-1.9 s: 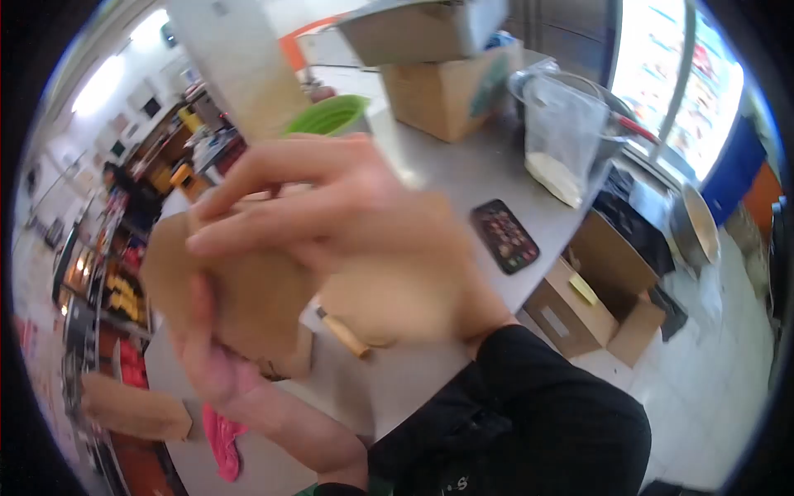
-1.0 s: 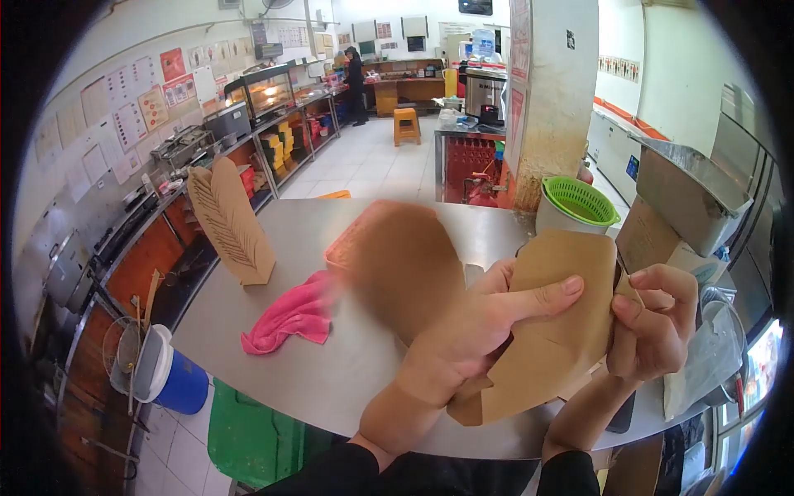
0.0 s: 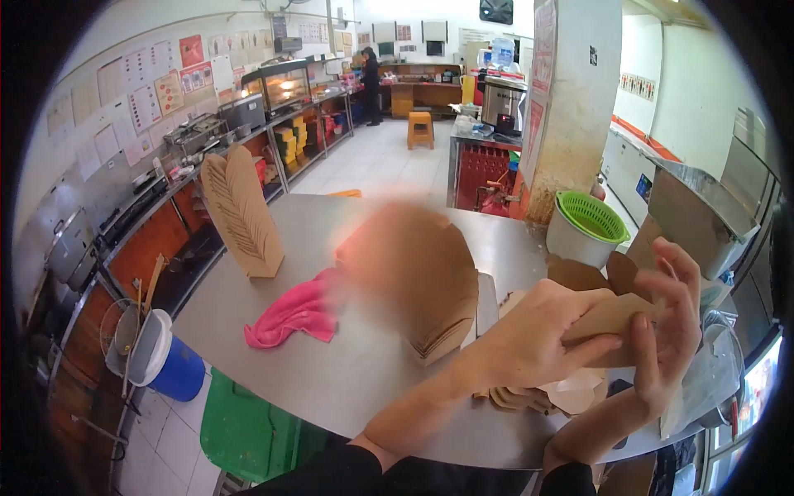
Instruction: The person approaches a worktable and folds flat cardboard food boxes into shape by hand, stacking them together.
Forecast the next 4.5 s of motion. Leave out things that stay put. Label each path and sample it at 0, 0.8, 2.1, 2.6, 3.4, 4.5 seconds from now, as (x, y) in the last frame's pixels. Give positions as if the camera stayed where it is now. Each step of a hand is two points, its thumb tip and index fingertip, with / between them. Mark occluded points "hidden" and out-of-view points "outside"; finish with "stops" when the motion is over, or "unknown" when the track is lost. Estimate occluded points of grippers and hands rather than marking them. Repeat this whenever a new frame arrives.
brown cardboard food box: (604, 316) (617, 255) (609, 315) (618, 286) (618, 291) (614, 262)
left hand: (614, 347)/(615, 312) (602, 323)/(610, 273) (619, 390)/(632, 343) (629, 347)/(635, 322) (628, 379)/(635, 352) (617, 357)/(638, 308)
right hand: (649, 311)/(652, 291) (619, 311)/(646, 264) (620, 420)/(635, 403) (639, 356)/(649, 351) (656, 364)/(674, 302) (650, 332)/(671, 332)

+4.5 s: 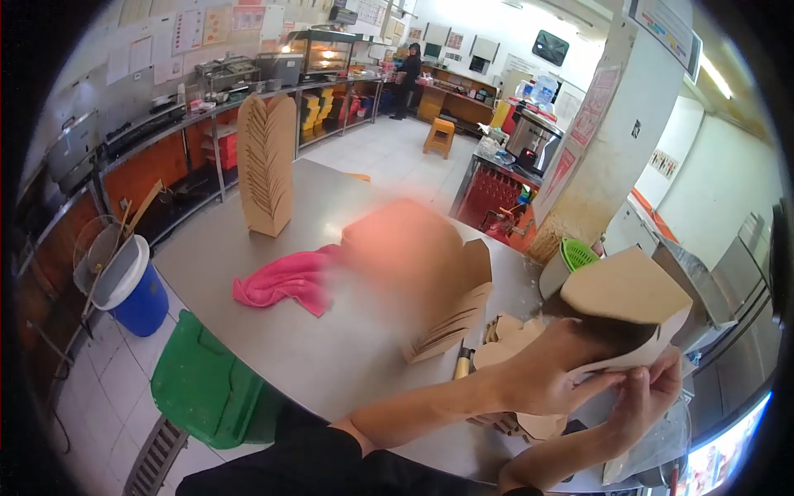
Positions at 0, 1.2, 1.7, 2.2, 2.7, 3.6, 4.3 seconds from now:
brown cardboard food box: (624, 310) (587, 298) (609, 279) (469, 259) (456, 293) (439, 306) (470, 308)
stack of nested cardboard boxes: (447, 308) (447, 308) (447, 308) (430, 312) (458, 325) (439, 341) (446, 359)
left hand: (615, 381)/(638, 347) (532, 399)/(532, 276) (455, 338)/(408, 228) (457, 362)/(404, 292) (446, 380)/(387, 310) (431, 396)/(383, 315) (447, 396)/(411, 312)
right hand: (638, 370)/(650, 377) (559, 397)/(631, 310) (593, 318)/(627, 285) (474, 293)/(517, 249) (477, 338)/(513, 257) (463, 362)/(434, 341) (457, 374)/(454, 363)

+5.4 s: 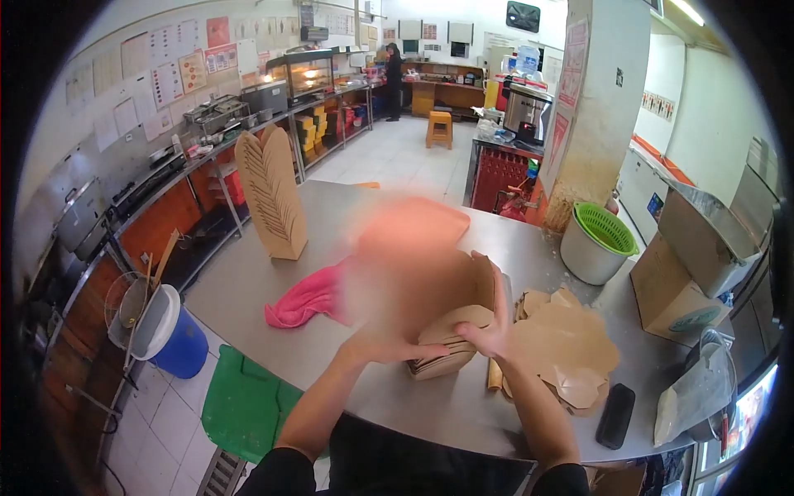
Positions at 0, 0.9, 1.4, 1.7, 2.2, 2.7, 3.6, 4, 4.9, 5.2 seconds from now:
stack of nested cardboard boxes: (440, 322) (431, 284) stops
brown cardboard food box: (564, 347) (577, 340) (571, 343) (554, 337) (534, 332) (529, 328) (630, 297) (623, 271) (615, 261) (620, 265)
left hand: (443, 357)/(425, 267) (410, 373)/(356, 313) (356, 424)/(354, 430) (494, 471)/(505, 459) (504, 453)/(542, 417) (477, 456)/(524, 421) (587, 302)/(590, 281) (581, 271)/(579, 264) (560, 291)/(569, 275) (578, 273)/(573, 237)
right hand: (451, 328)/(478, 253) (543, 384)/(552, 365) (570, 336)/(572, 334) (533, 375)/(537, 371) (527, 377)/(536, 370) (543, 368)/(550, 361) (702, 275)/(688, 295) (666, 242)/(677, 248) (600, 295)/(617, 266) (623, 285)/(634, 272)

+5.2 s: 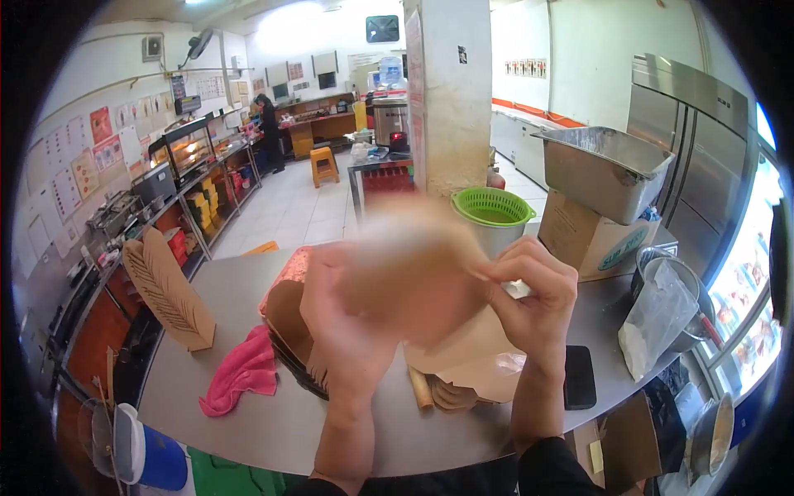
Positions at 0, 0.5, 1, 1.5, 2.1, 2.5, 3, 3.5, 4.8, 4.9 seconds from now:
brown cardboard food box: (416, 279) (418, 299) (421, 322) (428, 335) (411, 320) (465, 307) (463, 242) (442, 297) (434, 255) (434, 249)
left hand: (416, 287)/(386, 257) (417, 283)/(415, 255) (413, 280)/(427, 262) (423, 282)/(440, 266) (404, 268)/(416, 244) (476, 321)/(460, 297) (457, 308)/(448, 275) (452, 305)/(428, 274) (434, 272)/(443, 251) (430, 271)/(434, 245)
right hand: (476, 279)/(479, 262) (484, 270)/(479, 255) (486, 294)/(468, 295) (494, 315)/(476, 295) (473, 304)/(451, 273) (485, 283)/(492, 270) (475, 276)/(491, 236) (481, 308)/(478, 275) (468, 281)/(492, 289) (471, 277)/(488, 285)

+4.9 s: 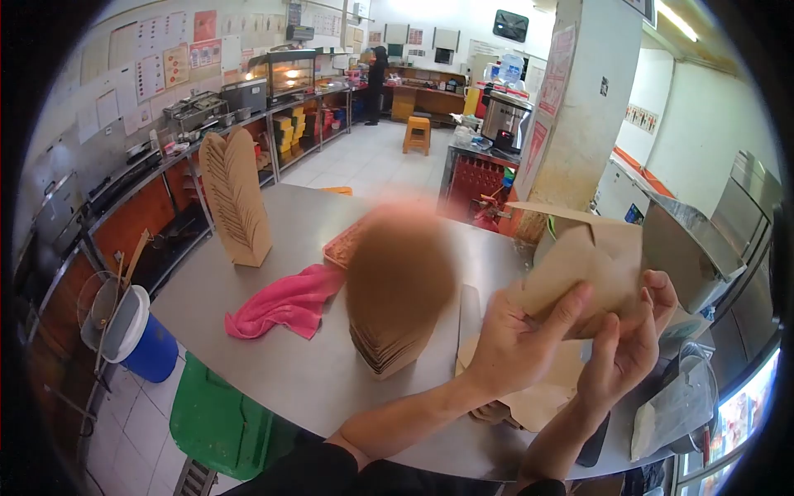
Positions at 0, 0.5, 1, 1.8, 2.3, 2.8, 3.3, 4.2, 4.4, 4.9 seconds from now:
brown cardboard food box: (586, 273) (568, 254) (567, 284) (593, 304) (586, 282) (561, 303) (572, 333) (590, 284) (583, 290) (570, 308)
left hand: (584, 294)/(589, 270) (530, 259)/(537, 238) (576, 322)/(584, 285) (553, 337)/(559, 314) (542, 308)/(552, 286) (551, 298)/(537, 258) (557, 296)/(562, 268) (561, 328)/(572, 297) (544, 327)/(560, 301) (541, 304)/(529, 248)
right hand: (604, 312)/(610, 325) (580, 312)/(597, 306) (593, 285)/(619, 278) (677, 282)/(673, 273) (599, 319)/(617, 294) (620, 305)/(631, 289) (611, 337)/(618, 328) (643, 305)/(666, 284) (581, 332)/(605, 293) (594, 343)/(595, 331)

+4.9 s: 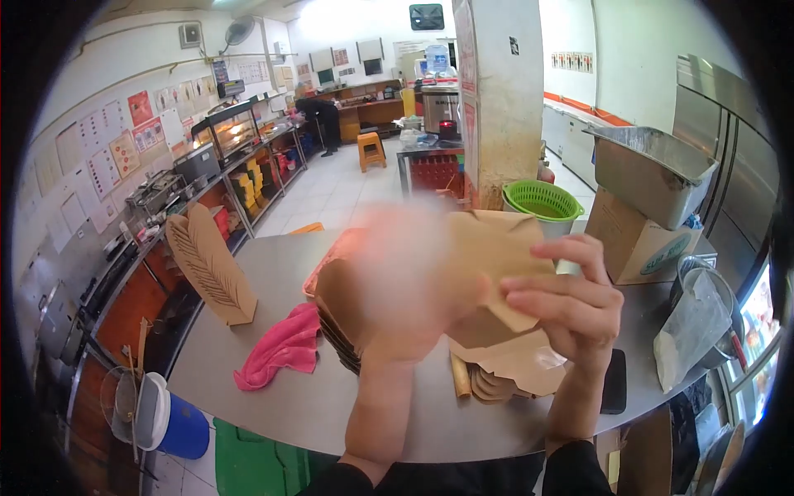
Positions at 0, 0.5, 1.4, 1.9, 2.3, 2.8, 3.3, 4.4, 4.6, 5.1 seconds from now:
stack of nested cardboard boxes: (344, 316) (344, 316) (344, 316) (344, 316) (344, 316) (344, 316) (344, 316) (344, 316) (344, 316) (353, 354)
brown cardboard food box: (496, 273) (490, 230) (500, 261) (565, 269) (554, 258) (553, 281) (525, 259) (543, 240) (522, 223) (324, 310)
left hand: (472, 277)/(446, 231) (497, 264)/(473, 215) (512, 310)/(514, 255) (538, 305)/(453, 199) (526, 347)/(504, 247) (520, 360)/(488, 229) (524, 336)/(443, 232) (450, 353)/(374, 265) (355, 352)/(279, 294) (373, 365)/(296, 340)
right hand: (527, 299)/(520, 287) (520, 284)/(542, 292) (518, 296)/(547, 253) (629, 281)/(626, 271) (563, 350)/(561, 262) (554, 366)/(585, 236) (516, 323)/(587, 191) (565, 314)/(575, 236) (555, 277)/(557, 226) (344, 344)/(357, 272)

